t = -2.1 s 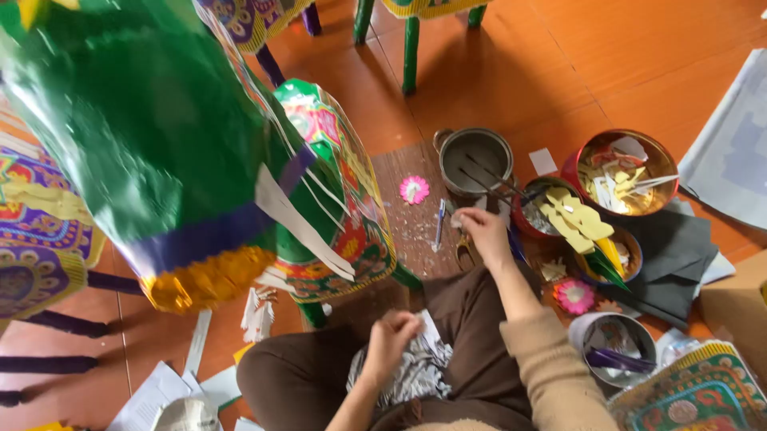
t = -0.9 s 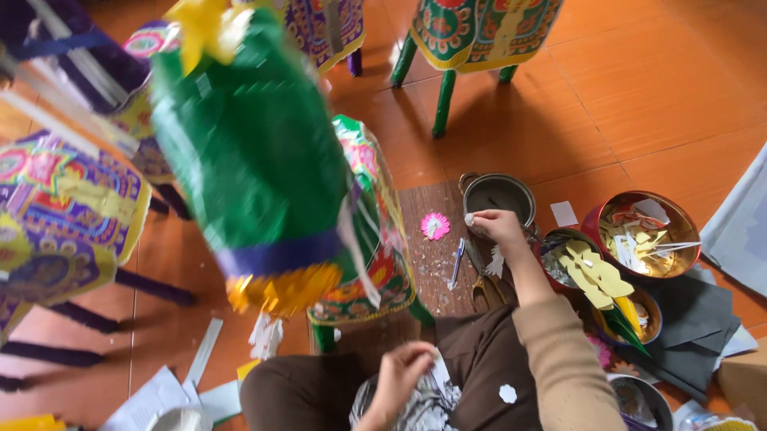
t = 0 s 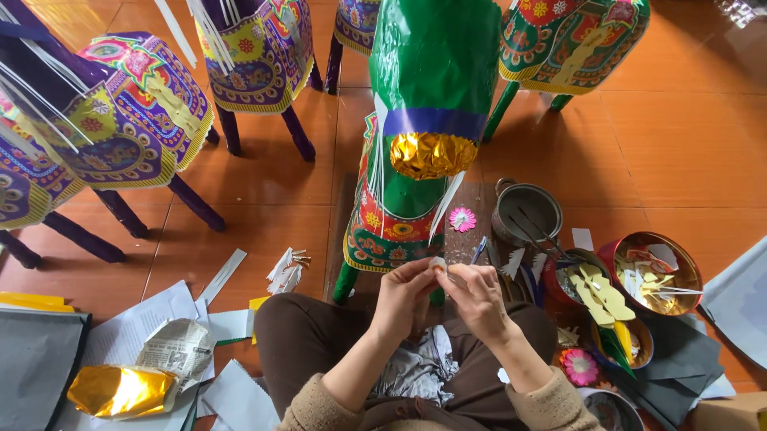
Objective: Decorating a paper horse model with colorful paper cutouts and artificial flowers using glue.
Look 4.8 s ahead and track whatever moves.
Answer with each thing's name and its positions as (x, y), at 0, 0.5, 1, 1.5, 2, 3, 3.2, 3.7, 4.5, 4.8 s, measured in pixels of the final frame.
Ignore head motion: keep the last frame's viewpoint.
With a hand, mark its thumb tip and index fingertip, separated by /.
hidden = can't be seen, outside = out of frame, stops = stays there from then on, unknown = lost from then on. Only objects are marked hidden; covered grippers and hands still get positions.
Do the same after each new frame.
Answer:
small round paper rosette: (440, 263) (436, 263) (487, 199) (479, 119) (481, 118) (477, 109) (474, 106) (468, 115) hidden hidden
small round paper rosette: (435, 262) (431, 263) (349, 203) (375, 114) (380, 113) (384, 111) (387, 108) (384, 109) hidden hidden
left hand: (434, 271)/(437, 259) (433, 271)/(435, 261) (345, 216)/(346, 198) (363, 135)/(358, 106) (375, 150)/(378, 110) (364, 161)/(374, 115) (374, 159)/(388, 118) (369, 160)/(381, 119) (360, 168)/(352, 131) (320, 238)/(318, 224)
right hand: (447, 280)/(435, 275) (443, 278)/(431, 271) (495, 213)/(490, 212) (494, 126)/(500, 120) (497, 126)/(504, 116) (508, 126)/(510, 109) (500, 129)/(498, 109) (505, 147)/(503, 118) (511, 157)/(505, 144) (580, 250)/(587, 248)

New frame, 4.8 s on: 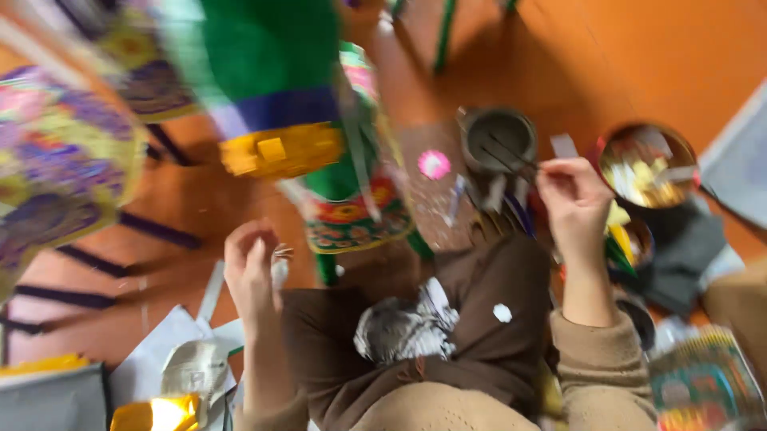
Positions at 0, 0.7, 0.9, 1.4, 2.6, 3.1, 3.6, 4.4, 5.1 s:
white jagged paper cutout: (495, 192) (495, 192) (497, 198) (432, 226) outside (265, 1) (262, 21) (238, 18) (238, 19)
left hand: (260, 241)/(255, 228) (433, 302)/(438, 290) (415, 299)/(421, 292) (433, 254)/(435, 253) (212, 32)/outside (214, 49)/outside (186, 30)/outside (196, 167)/(198, 114) (184, 186)/(173, 133)
right hand: (538, 172)/(544, 169) (489, 215)/(490, 203) (512, 212)/(510, 212) (429, 305)/(426, 292) (254, 23)/outside (250, 34)/(233, 3) (246, 3)/outside (325, 110)/(264, 99) (372, 103)/(320, 87)

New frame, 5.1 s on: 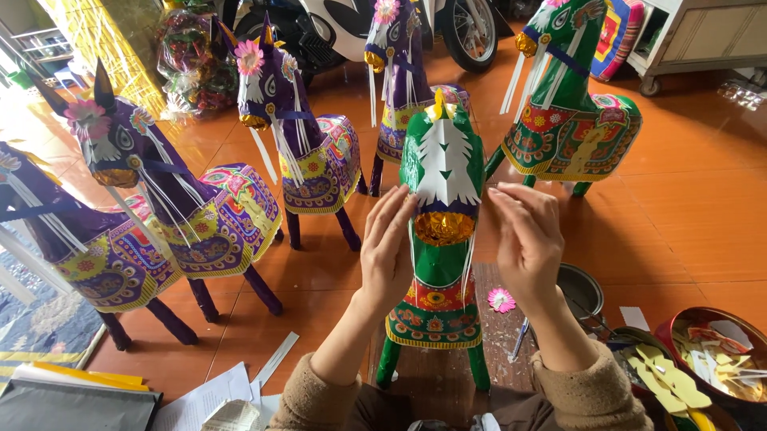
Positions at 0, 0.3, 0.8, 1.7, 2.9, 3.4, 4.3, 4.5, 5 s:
left hand: (401, 225)/(417, 198) (402, 230)/(419, 200) (458, 237)/(466, 198) (429, 215)/(445, 180) (393, 234)/(412, 200) (393, 238)/(411, 205) (392, 208)/(421, 188) (394, 221)/(417, 193) (375, 220)/(388, 201)
right hand: (507, 210)/(485, 195) (488, 218)/(474, 202) (561, 307)/(551, 298) (522, 243)/(509, 218) (498, 215)/(472, 197) (502, 257)/(470, 217) (402, 264)/(420, 218) (434, 227)/(416, 181) (417, 209)/(402, 194)

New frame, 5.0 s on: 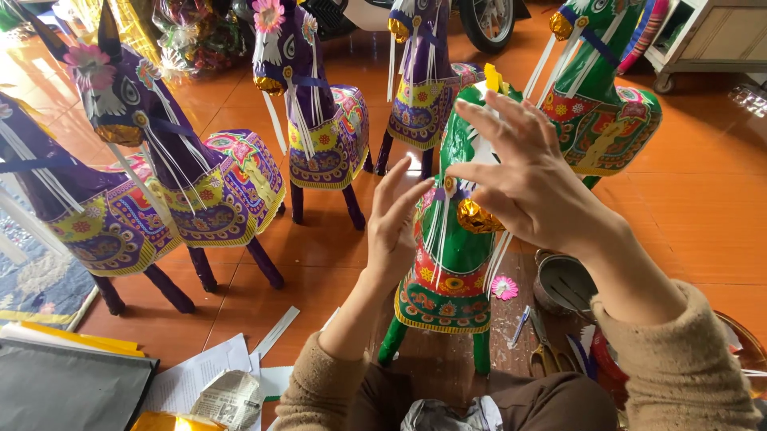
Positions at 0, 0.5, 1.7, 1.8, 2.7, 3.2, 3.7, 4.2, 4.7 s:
left hand: (411, 202)/(430, 182) (406, 205)/(425, 183) (446, 219)/(484, 186) (446, 225)/(485, 187) (424, 286)/(418, 262) (491, 390)/(504, 379) (492, 402)/(505, 391) stops
right hand: (478, 194)/(448, 176) (447, 257)/(458, 190) (543, 228)/(523, 179) (532, 232)/(518, 180) (635, 272)/(614, 254) outside outside outside outside

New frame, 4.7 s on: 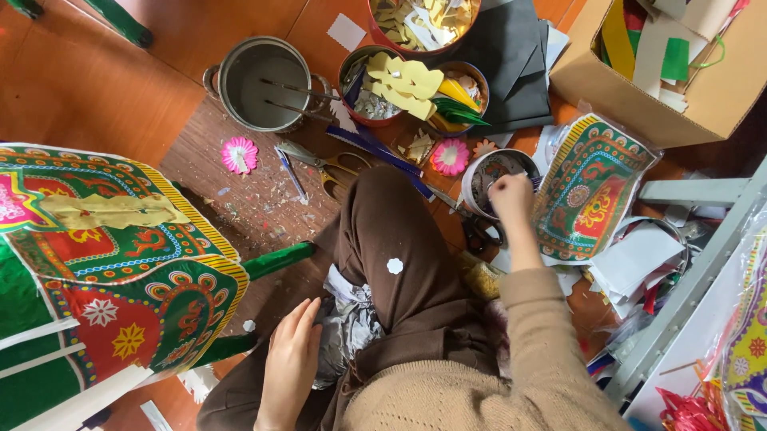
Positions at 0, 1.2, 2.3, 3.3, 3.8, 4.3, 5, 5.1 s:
paper eye cutout: hidden (350, 290) (348, 294) (297, 291) outside outside outside outside
paper eye cutout: hidden hidden hidden (322, 287) outside outside hidden outside
purple folded paper pieces: hidden (502, 198) (490, 180) stops
left hand: (318, 330)/(316, 301) (350, 297)/(349, 296) (347, 300)/(347, 302) (322, 316)/(294, 291) outside outside unknown
right hand: (496, 189)/(491, 193) (523, 198)/(506, 175) (518, 194)/(523, 198) (346, 282)/(319, 283) outside outside unknown

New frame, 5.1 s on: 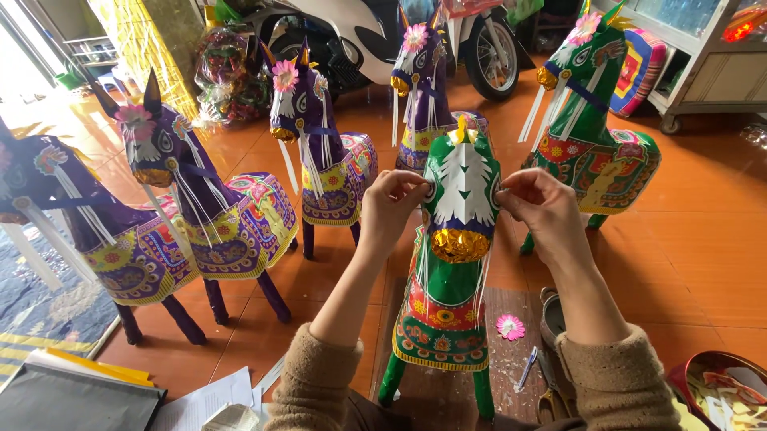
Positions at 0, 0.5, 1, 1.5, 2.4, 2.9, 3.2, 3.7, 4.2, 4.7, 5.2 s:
blue and white pen: (526, 369) (526, 369) (526, 369) (526, 369) (527, 370) (527, 370) (530, 362) (548, 262) (567, 126) (532, 111) (512, 107)
left hand: (427, 187)/(421, 182) (415, 202)/(431, 177) (404, 198)/(435, 181) (396, 201)/(422, 188) (396, 215)/(417, 211) (384, 306)/(389, 290) (373, 335)/(372, 299) (414, 264)/(398, 232) (431, 246)/(399, 215) (450, 236)/(423, 204) (455, 234)/(429, 204)
right hand: (494, 196)/(507, 185) (493, 194)/(494, 179) (489, 193)/(492, 177) (507, 193)/(504, 185) (524, 208)/(512, 202) (527, 372)/(521, 372) (521, 361)/(526, 373) (545, 275)/(545, 259) (575, 119)/(575, 115) (540, 97)/(543, 103) (512, 97)/(516, 98)

